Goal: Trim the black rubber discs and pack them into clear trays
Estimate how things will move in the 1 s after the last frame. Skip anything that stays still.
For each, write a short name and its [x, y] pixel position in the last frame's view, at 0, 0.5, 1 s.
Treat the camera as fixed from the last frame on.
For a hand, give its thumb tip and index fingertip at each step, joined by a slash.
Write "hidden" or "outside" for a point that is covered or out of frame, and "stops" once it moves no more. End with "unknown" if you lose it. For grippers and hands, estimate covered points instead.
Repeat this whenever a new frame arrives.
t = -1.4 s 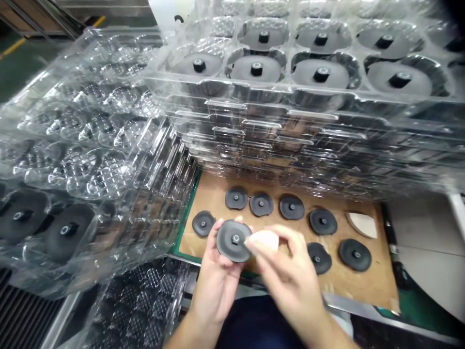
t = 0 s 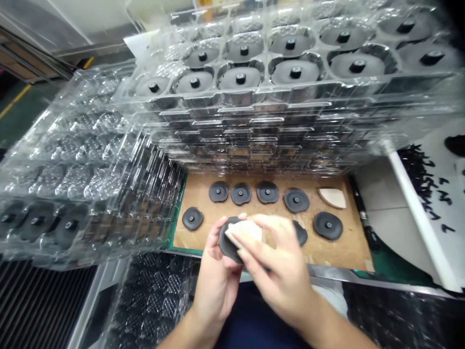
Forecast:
black rubber disc: [235, 240] [231, 236] [244, 245]
cream wedge-shaped pad: [246, 233] [288, 258] [245, 254]
left hand: [238, 248]/[223, 220] [223, 248]/[221, 215] [243, 250]/[238, 218]
right hand: [257, 242]/[242, 227] [286, 254]/[269, 247] [255, 259]/[236, 242]

